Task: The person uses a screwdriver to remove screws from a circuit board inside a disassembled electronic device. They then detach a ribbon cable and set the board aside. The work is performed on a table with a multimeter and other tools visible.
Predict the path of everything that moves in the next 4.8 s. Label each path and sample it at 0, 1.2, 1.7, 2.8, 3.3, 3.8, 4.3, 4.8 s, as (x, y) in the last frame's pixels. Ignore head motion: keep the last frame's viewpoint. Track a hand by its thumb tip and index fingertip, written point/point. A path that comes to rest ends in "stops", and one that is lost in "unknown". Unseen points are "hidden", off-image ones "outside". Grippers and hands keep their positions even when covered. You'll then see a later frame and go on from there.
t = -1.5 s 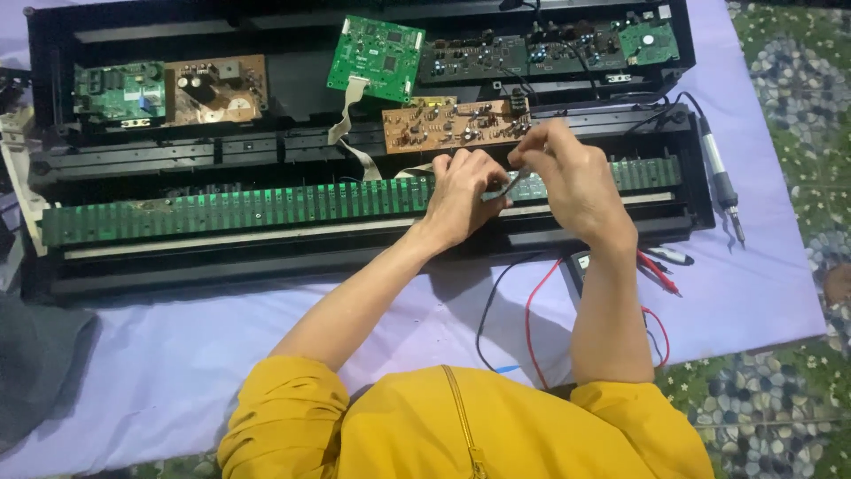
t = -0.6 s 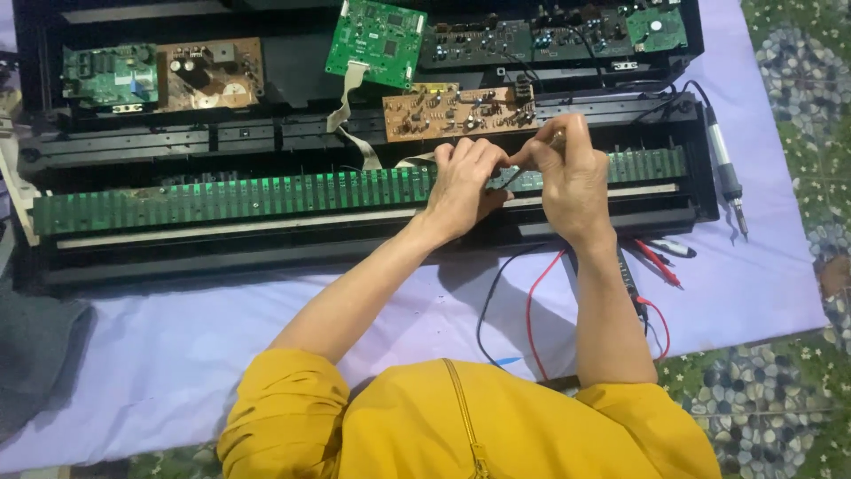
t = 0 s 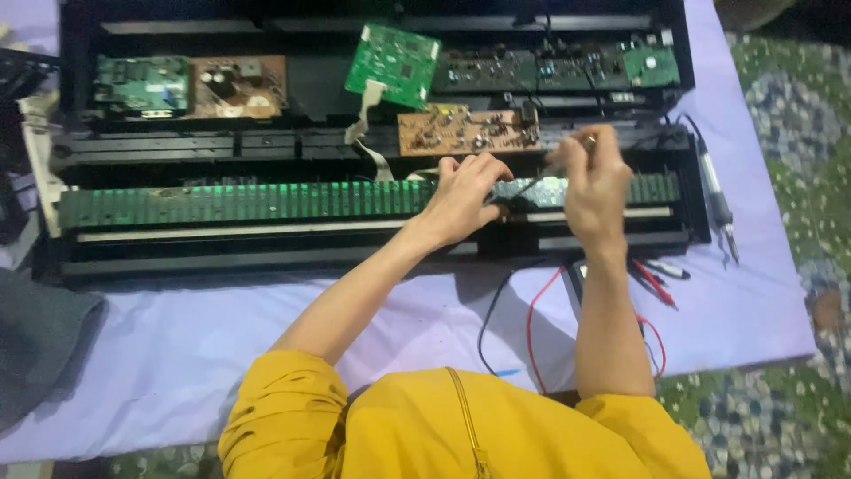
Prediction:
thin metal screwdriver: (543, 174) (458, 148) (447, 155) (426, 169) (421, 171) (444, 138) (453, 140) (444, 153)
left hand: (503, 211)/(506, 179) (416, 189)/(414, 180) (423, 188)/(420, 178) (425, 185)/(421, 180) (437, 185)/(428, 178) (447, 177)/(434, 173) (425, 151)/(430, 147) (416, 146)/(422, 142)
right hand: (571, 136)/(570, 139) (461, 113)/(464, 111) (445, 116)/(444, 133) (436, 119)/(449, 163) (435, 112)/(425, 164) (421, 139)/(442, 120) (452, 125)/(447, 117) (440, 133)/(436, 126)

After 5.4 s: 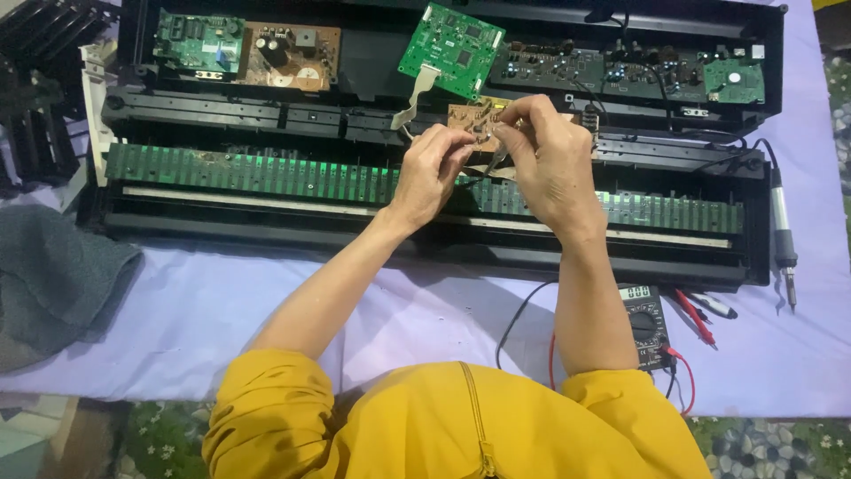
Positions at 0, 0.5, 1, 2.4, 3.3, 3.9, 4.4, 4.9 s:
left hand: (471, 149)/(474, 141) (472, 150)/(475, 142) (473, 152)/(474, 143) (488, 179)/(486, 175) (490, 175)/(483, 173) (491, 172)/(488, 165) (489, 171)/(481, 165) (475, 148)/(483, 154)
right hand: (501, 126)/(503, 118) (497, 126)/(501, 119) (491, 123)/(496, 119) (495, 139)/(487, 135) (480, 136)/(491, 134) (483, 131)/(497, 133) (481, 139)/(500, 136) (502, 130)/(506, 132)

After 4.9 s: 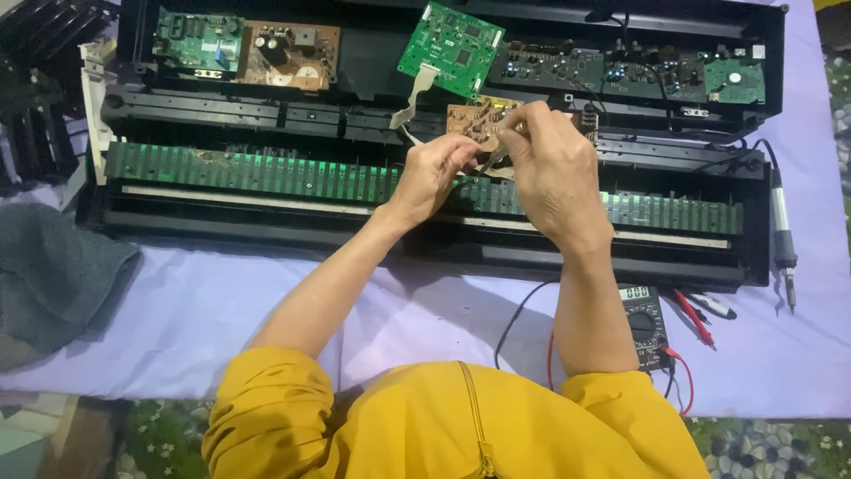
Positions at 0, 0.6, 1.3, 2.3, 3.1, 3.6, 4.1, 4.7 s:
thin metal screwdriver: (499, 152) (496, 156) (480, 159) hidden hidden hidden hidden (491, 162)
left hand: (476, 147)/(483, 153) (474, 153)/(476, 163) (477, 170)/(473, 171) (488, 181)/(485, 178) (490, 180)/(485, 177) (480, 181)/(485, 170) (476, 184)/(478, 182) (481, 186)/(480, 181)
right hand: (503, 129)/(507, 131) (498, 132)/(505, 133) (497, 117)/(479, 146) (489, 139)/(482, 140) (472, 138)/(492, 134) (477, 159)/(463, 142) (482, 146)/(462, 143) (495, 136)/(494, 137)

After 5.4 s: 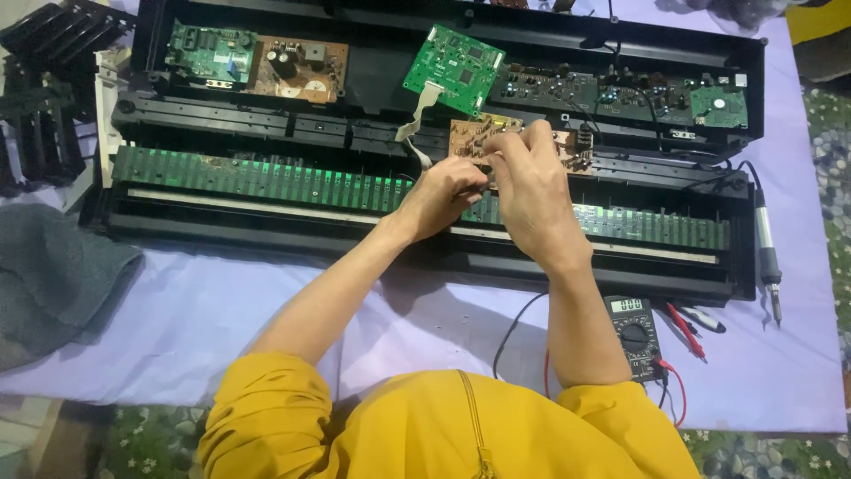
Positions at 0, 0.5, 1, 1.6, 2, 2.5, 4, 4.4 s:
right hand: (493, 153)/(487, 147) (476, 155)/(489, 156) (487, 159)/(485, 147) (484, 177)/(462, 161) (479, 149)/(493, 145) (479, 146)/(482, 133) (485, 182)/(472, 163) (493, 152)/(499, 146)

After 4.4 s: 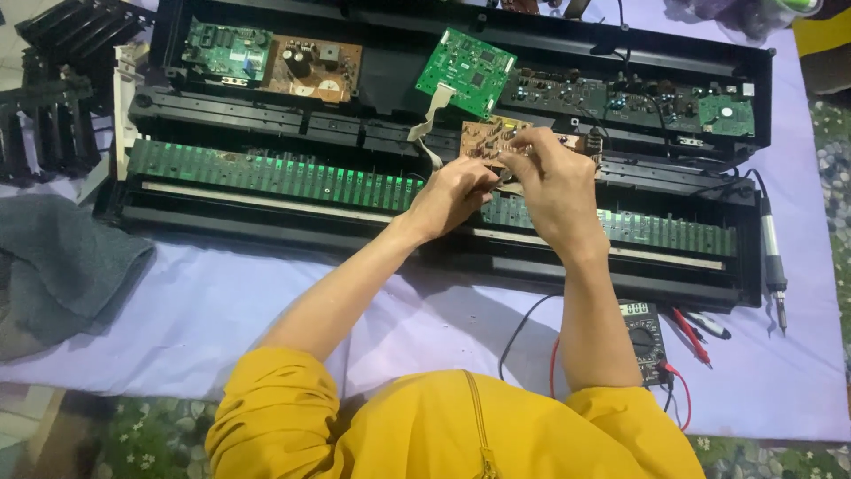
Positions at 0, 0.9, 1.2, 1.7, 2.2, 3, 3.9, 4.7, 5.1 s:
left hand: (492, 199)/(487, 192) (491, 198)/(495, 190) (489, 197)/(495, 190) (487, 206)/(506, 172) (486, 199)/(497, 189) (489, 198)/(492, 190) (489, 199)/(496, 191) (487, 198)/(493, 190) (488, 197)/(502, 184)

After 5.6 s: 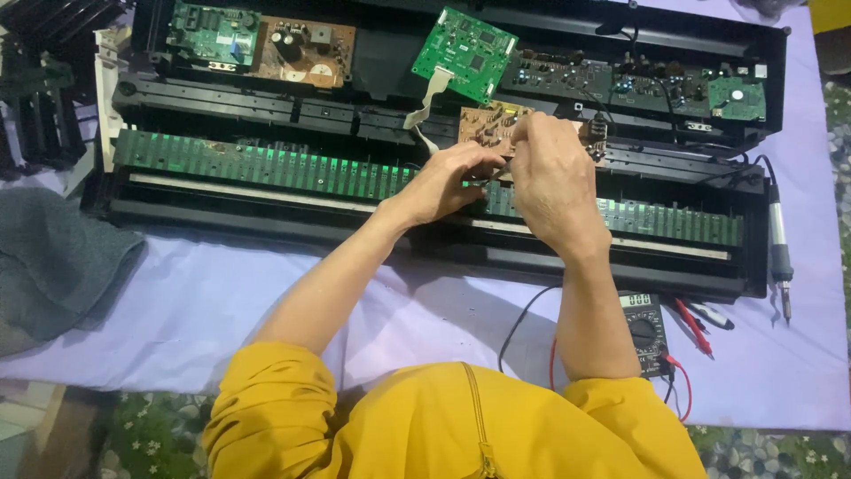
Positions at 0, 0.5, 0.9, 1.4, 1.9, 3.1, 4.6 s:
right hand: (524, 141)/(518, 142) (491, 154)/(476, 123) (512, 156)/(492, 116) (502, 146)/(496, 114) (502, 136)/(507, 126) (511, 137)/(515, 124) (507, 132)/(515, 125)

